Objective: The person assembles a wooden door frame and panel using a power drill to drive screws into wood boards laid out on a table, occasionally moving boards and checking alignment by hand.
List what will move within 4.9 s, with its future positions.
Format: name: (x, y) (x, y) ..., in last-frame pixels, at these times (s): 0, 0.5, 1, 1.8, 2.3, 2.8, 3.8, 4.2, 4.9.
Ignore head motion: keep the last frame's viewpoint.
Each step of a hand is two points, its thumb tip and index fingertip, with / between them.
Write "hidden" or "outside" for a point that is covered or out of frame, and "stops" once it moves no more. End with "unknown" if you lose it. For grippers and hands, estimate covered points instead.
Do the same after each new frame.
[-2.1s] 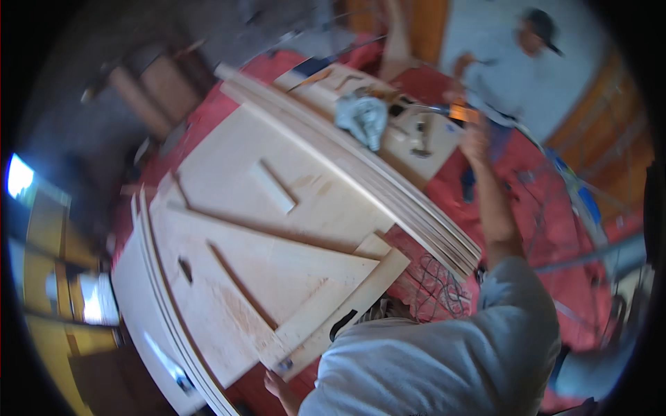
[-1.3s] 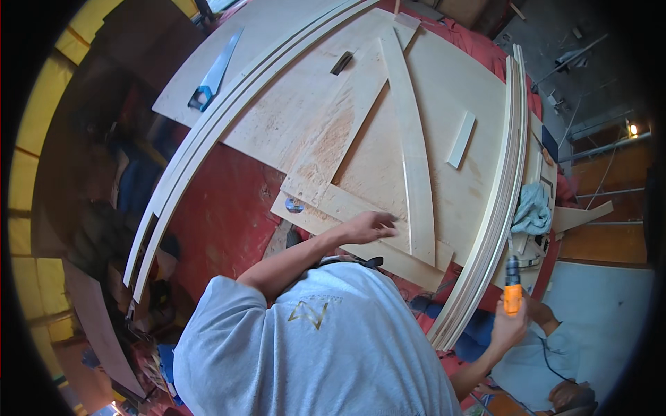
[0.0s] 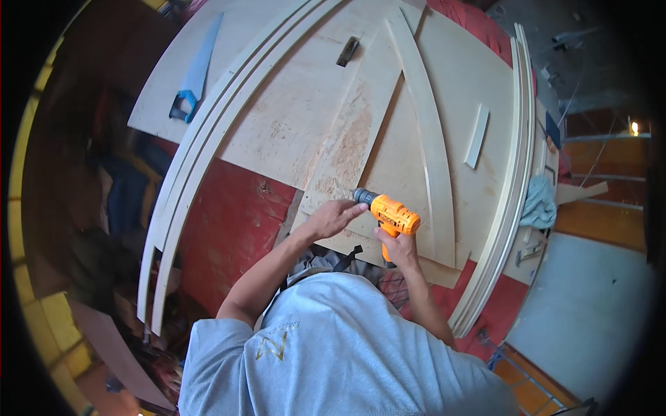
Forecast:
orange cordless drill: (392, 215) (424, 237) (408, 223) (383, 152) (379, 142) (381, 138) (387, 152) (394, 161) (400, 161)
left hand: (365, 209)/(357, 206) (366, 177)/(362, 152) (362, 202)/(369, 190) (331, 195)/(341, 178) (335, 176)/(345, 162) (340, 162)/(346, 141) (349, 152)/(356, 133) (349, 153)/(358, 138) (335, 149)/(343, 126)
right hand: (377, 229)/(382, 216) (404, 245)/(412, 240) (388, 225)/(399, 219) (369, 161)/(380, 161) (370, 156)/(377, 157) (372, 154)/(377, 156) (370, 165)/(380, 165) (376, 172)/(383, 175) (383, 170)/(387, 174)

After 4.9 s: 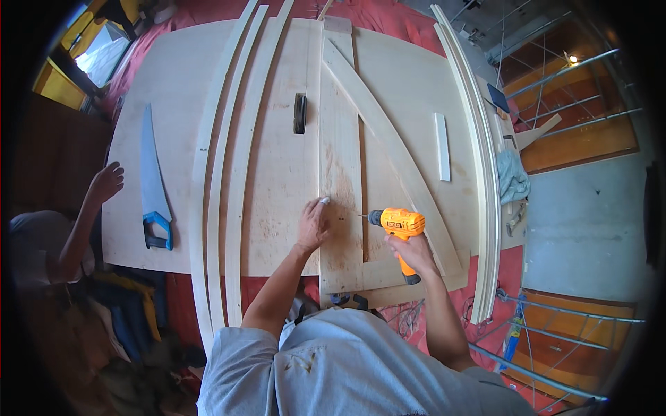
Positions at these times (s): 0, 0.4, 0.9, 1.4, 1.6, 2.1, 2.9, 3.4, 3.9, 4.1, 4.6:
orange cordless drill: (401, 223) (395, 142) (367, 45) (354, 24) (355, 24) (348, 26) (353, 14) (353, 12) (372, 54) (402, 115) (457, 186)
left hand: (327, 222)/(327, 198) (323, 189)/(315, 172) (322, 194)/(313, 176) stops
right hand: (389, 237)/(392, 238) (386, 158)/(389, 159) (362, 59)/(366, 62) (348, 34)/(351, 35) (347, 34)/(351, 35) (347, 37)/(351, 38) (349, 26)/(350, 24) (348, 25)/(349, 23) (365, 65)/(368, 71) (397, 124)/(403, 125) (453, 196)/(466, 185)

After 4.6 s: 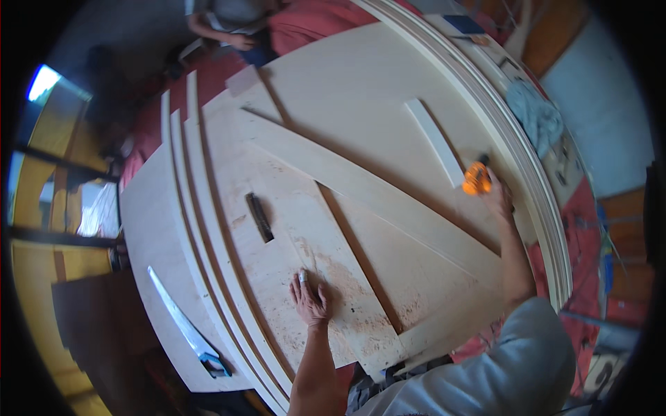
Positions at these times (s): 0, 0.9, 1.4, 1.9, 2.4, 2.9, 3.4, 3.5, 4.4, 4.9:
triangular wooden frame: (313, 230) (313, 230) (313, 230) (322, 239) (323, 232) (326, 233) (326, 236) (327, 234) (328, 245) (329, 247)
left hand: (321, 286)/(301, 273) (321, 301)/(309, 291) (329, 365)/(322, 363) (356, 352)/(358, 352) (368, 342)/(373, 343) (369, 342)/(374, 343) (371, 342)/(374, 343) (373, 342)/(374, 339) (371, 349)/(375, 349) (372, 347)/(376, 346)
right hand: (479, 192)/(488, 168) (435, 246)/(444, 210) (447, 302)/(456, 283) (450, 315)/(465, 297) (442, 323)/(469, 293) (440, 322)/(469, 292) unknown

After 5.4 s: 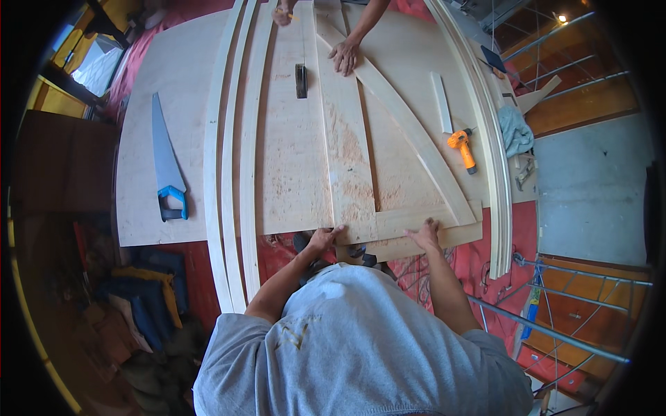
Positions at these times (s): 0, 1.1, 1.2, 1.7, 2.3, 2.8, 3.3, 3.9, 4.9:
left hand: (343, 226)/(338, 239) (293, 228)/(308, 238) (267, 234)/(281, 236) (252, 219)/(255, 227) (252, 237)/(252, 248) (257, 236)/(275, 242) (261, 234)/(274, 242) (258, 241)/(275, 245) (257, 238)/(274, 243)
right hand: (405, 233)/(432, 218) (409, 228)/(428, 219) (413, 207)/(428, 201) (404, 181)/(424, 184) (407, 177)/(424, 185) (413, 181)/(431, 188) stops

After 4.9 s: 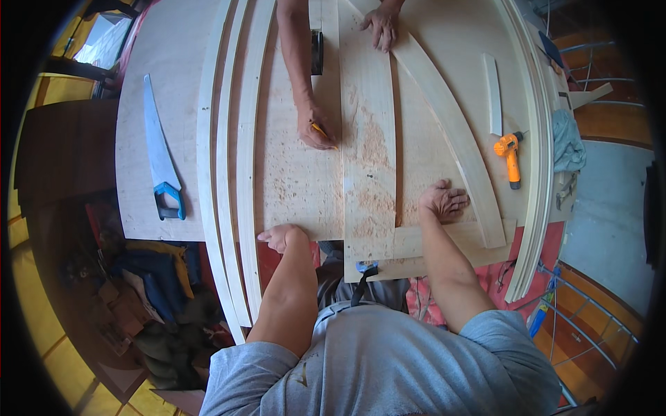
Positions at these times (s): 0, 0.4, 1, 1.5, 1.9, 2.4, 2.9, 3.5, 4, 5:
left hand: (261, 237)/(281, 240) (260, 237)/(281, 240) (261, 238)/(280, 240) (260, 238)/(280, 240) (261, 237)/(281, 239) (260, 238)/(280, 240) (259, 237)/(279, 239) (262, 237)/(280, 237) (263, 235)/(278, 237) (267, 229)/(280, 224)

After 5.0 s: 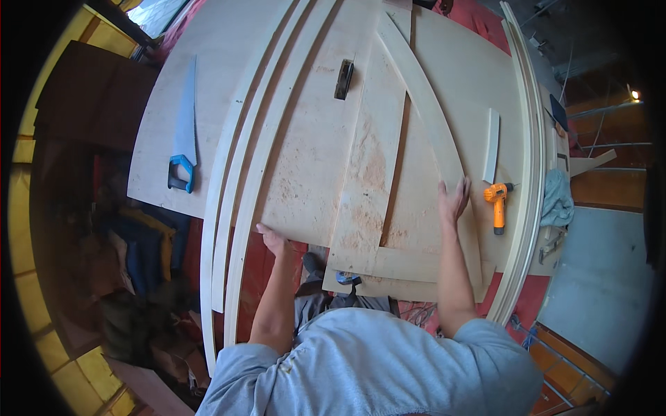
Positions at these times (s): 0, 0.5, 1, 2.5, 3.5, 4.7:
left hand: (264, 223)/(276, 223) (348, 240)/(338, 239) stops
right hand: (442, 184)/(465, 177) (438, 166)/(465, 152) stops

